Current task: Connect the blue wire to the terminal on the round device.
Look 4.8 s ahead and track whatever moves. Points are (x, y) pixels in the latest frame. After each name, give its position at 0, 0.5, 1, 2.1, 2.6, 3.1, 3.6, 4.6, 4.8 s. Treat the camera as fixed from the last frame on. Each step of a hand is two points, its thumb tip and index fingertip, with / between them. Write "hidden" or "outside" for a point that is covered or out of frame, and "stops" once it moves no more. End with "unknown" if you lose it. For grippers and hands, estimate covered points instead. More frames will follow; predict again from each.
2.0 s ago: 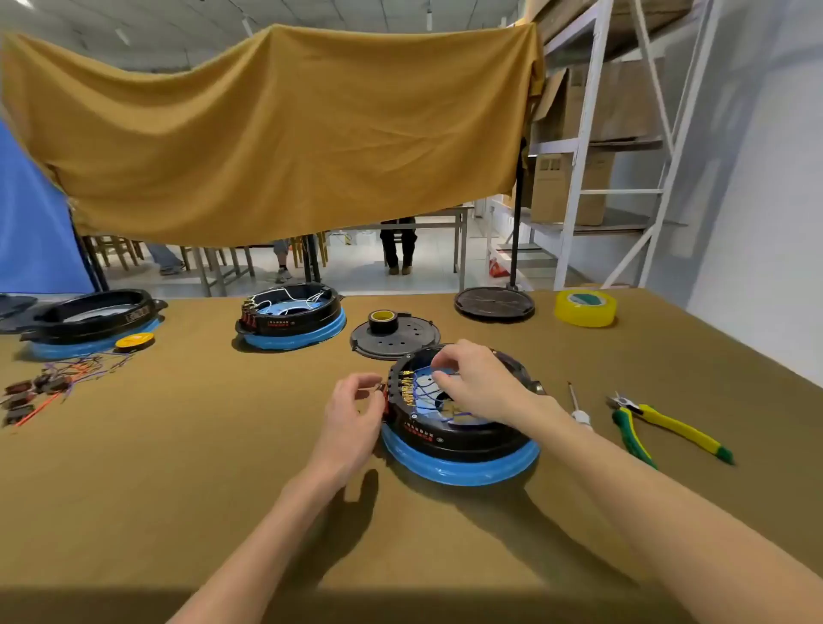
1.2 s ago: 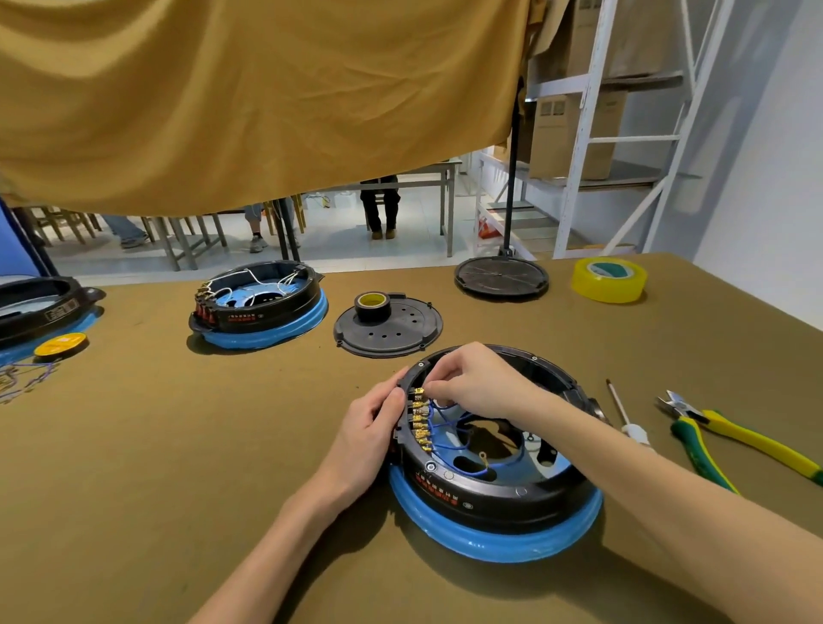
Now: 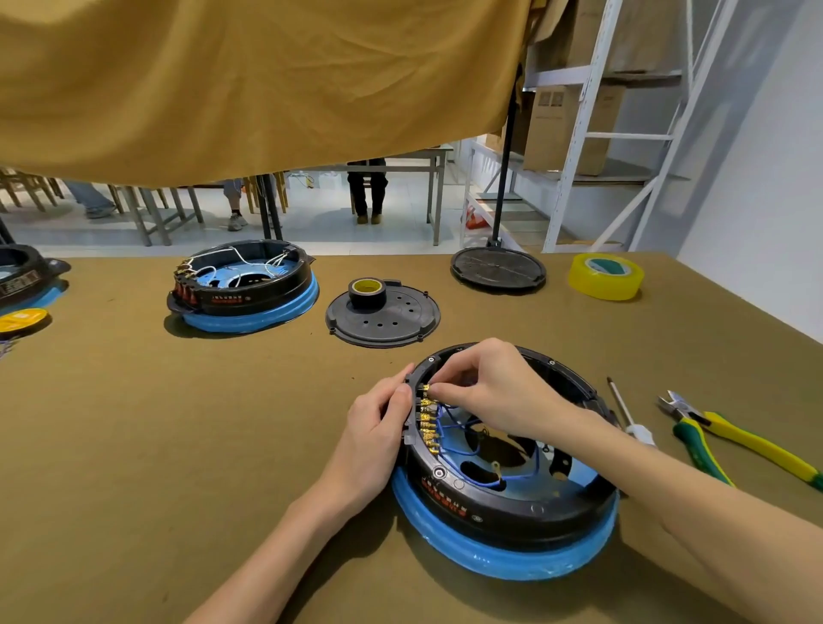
left hand: (409, 380)/(416, 357) (408, 380)/(419, 357) (410, 381)/(430, 366) (412, 380)/(404, 352) (412, 386)/(399, 360) (429, 394)/(400, 351) (428, 392)/(404, 348) (423, 392)/(403, 349) (416, 383)/(403, 350)
right hand: (428, 385)/(426, 387) (437, 380)/(437, 383) (445, 385)/(424, 395) (423, 393)/(427, 398) (425, 393)/(428, 398) (427, 394)/(427, 399) (431, 390)/(431, 394) (437, 387)/(438, 392) (439, 386)/(439, 387)

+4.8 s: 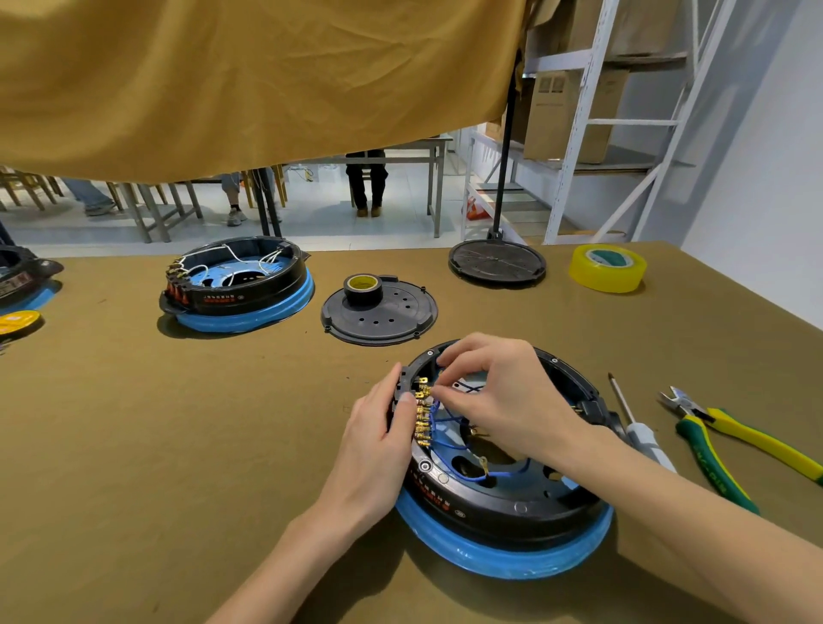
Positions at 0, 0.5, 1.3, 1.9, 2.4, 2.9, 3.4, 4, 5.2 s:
left hand: (410, 385)/(397, 350) (397, 389)/(398, 356) (398, 386)/(402, 356) (397, 388)/(399, 358) (428, 415)/(398, 354) (422, 414)/(399, 354) (401, 396)/(396, 357) (401, 402)/(399, 359) (493, 384)/(491, 340)
right hand: (434, 388)/(434, 389) (417, 410)/(423, 417) (419, 410)/(427, 416) (419, 411)/(429, 419) (419, 414)/(429, 420) (429, 410)/(441, 422) (417, 433)/(420, 437) (419, 439)/(437, 443) (485, 290)/(495, 307)

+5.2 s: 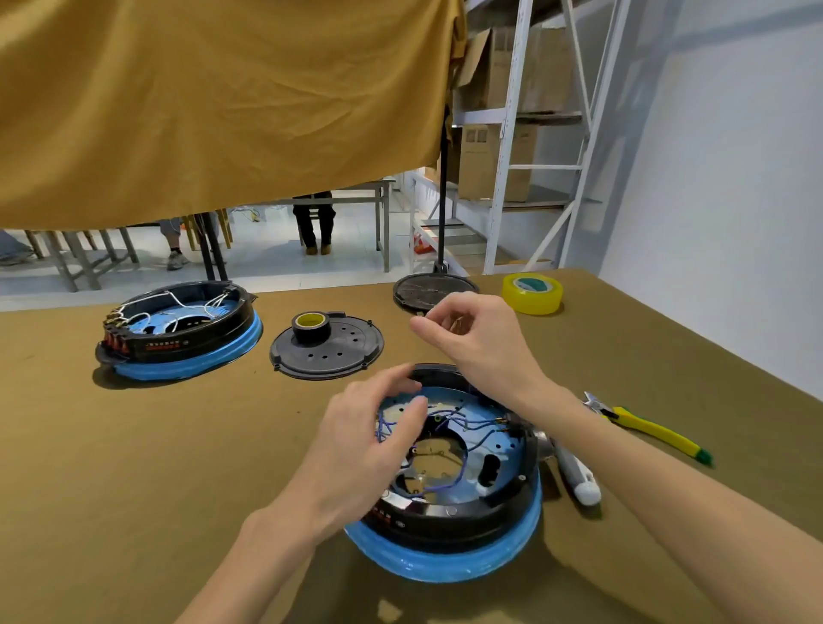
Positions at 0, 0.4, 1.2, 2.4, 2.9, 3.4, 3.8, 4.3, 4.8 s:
yellow and green cutting pliers: (635, 426) (635, 426) (635, 426) (627, 448) (566, 383) (475, 349) (458, 357) stops
short blue wire: (453, 325) (465, 368) (503, 370) (556, 367) stops
left hand: (421, 400)/(421, 363) (443, 374)/(466, 379) (477, 401)/(469, 369) (372, 388)/(380, 362) (359, 390)/(368, 372) (356, 408)/(364, 376) (352, 404)/(363, 376) (351, 403)/(361, 377) (350, 403)/(356, 382)
right hand: (412, 321)/(422, 334) (461, 325)/(451, 333) (492, 340)/(492, 337) (581, 414)/(609, 409) (526, 332)/(510, 353) (442, 346)/(459, 350) (433, 334)/(437, 335) (370, 413)/(372, 420) (375, 417)/(374, 421)

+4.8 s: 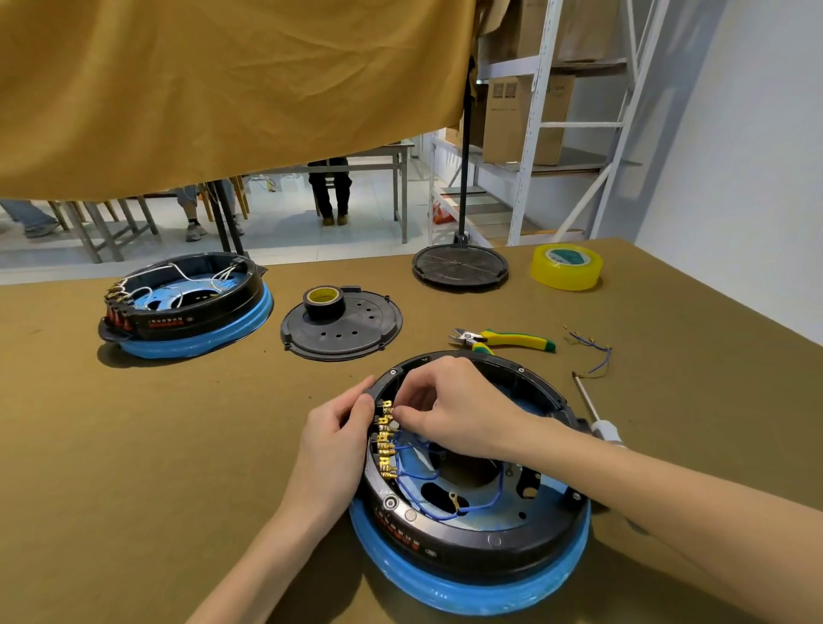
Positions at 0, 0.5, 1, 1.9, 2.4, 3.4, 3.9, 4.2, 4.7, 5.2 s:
short blue wire: hidden hidden hidden (425, 414) (459, 401) (445, 371) (569, 327) (589, 347) stops
left hand: (365, 391)/(372, 366) (364, 388)/(370, 363) (366, 388)/(371, 365) (365, 387)/(372, 365) (365, 386)/(374, 365) (365, 390)/(385, 379) (366, 388)/(384, 375) (368, 387)/(386, 375) (368, 387)/(390, 375) (373, 393)/(385, 370)
right hand: (394, 407)/(392, 412) (394, 404)/(395, 411) (390, 408)/(389, 403) (409, 407)/(400, 395) (450, 388)/(443, 390) (436, 350)/(435, 355) (558, 303)/(554, 309) (578, 330)/(581, 334) (482, 323)/(478, 326) (393, 436)/(400, 432)

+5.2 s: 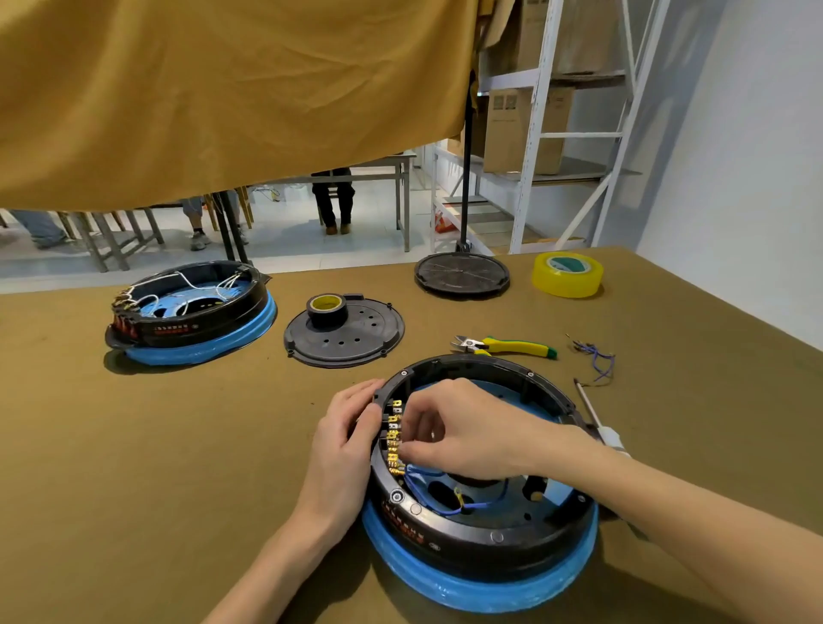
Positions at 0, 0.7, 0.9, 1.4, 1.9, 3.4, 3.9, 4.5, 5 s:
short blue wire: hidden hidden hidden hidden hidden (416, 439) (416, 439) (543, 300) (576, 334)
left hand: (376, 399)/(388, 376) (377, 400)/(397, 379) (378, 401)/(399, 379) (390, 414)/(369, 370) (374, 407)/(369, 367) (379, 410)/(381, 371) stops
right hand: (395, 442)/(402, 438) (400, 439)/(405, 446) (400, 439)/(406, 448) (402, 437)/(406, 443) (401, 435)/(408, 442) (404, 434)/(404, 441) (404, 435)/(404, 443) (520, 287)/(511, 286) (544, 322)/(532, 316)

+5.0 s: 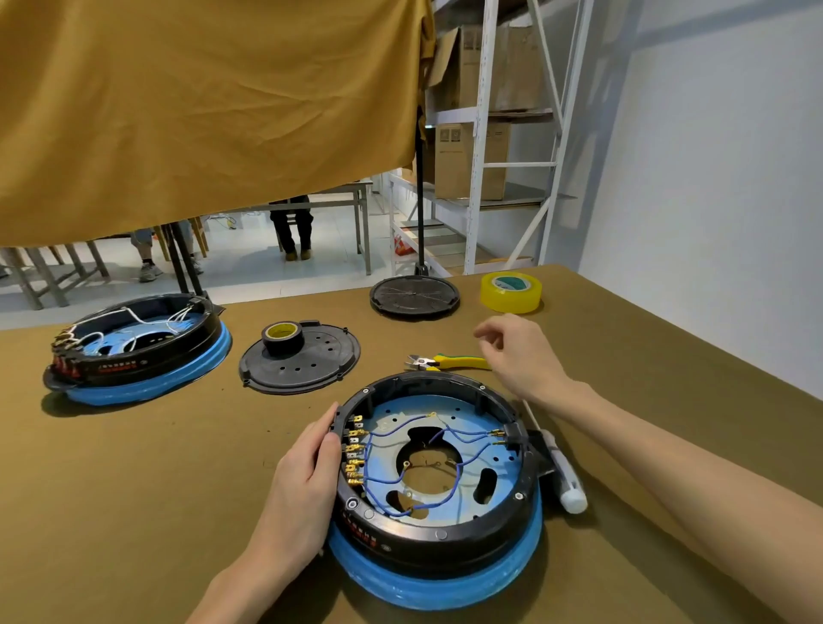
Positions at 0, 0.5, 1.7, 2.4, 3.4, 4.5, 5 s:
short blue wire: (511, 347) (543, 378) stops
left hand: (335, 425)/(338, 394) (333, 433)/(335, 425) (330, 436)/(333, 396) stops
right hand: (485, 337)/(475, 332) (355, 464)/(350, 468) (354, 466)/(356, 481) (362, 468)/(364, 476) (371, 469)/(374, 477) stops

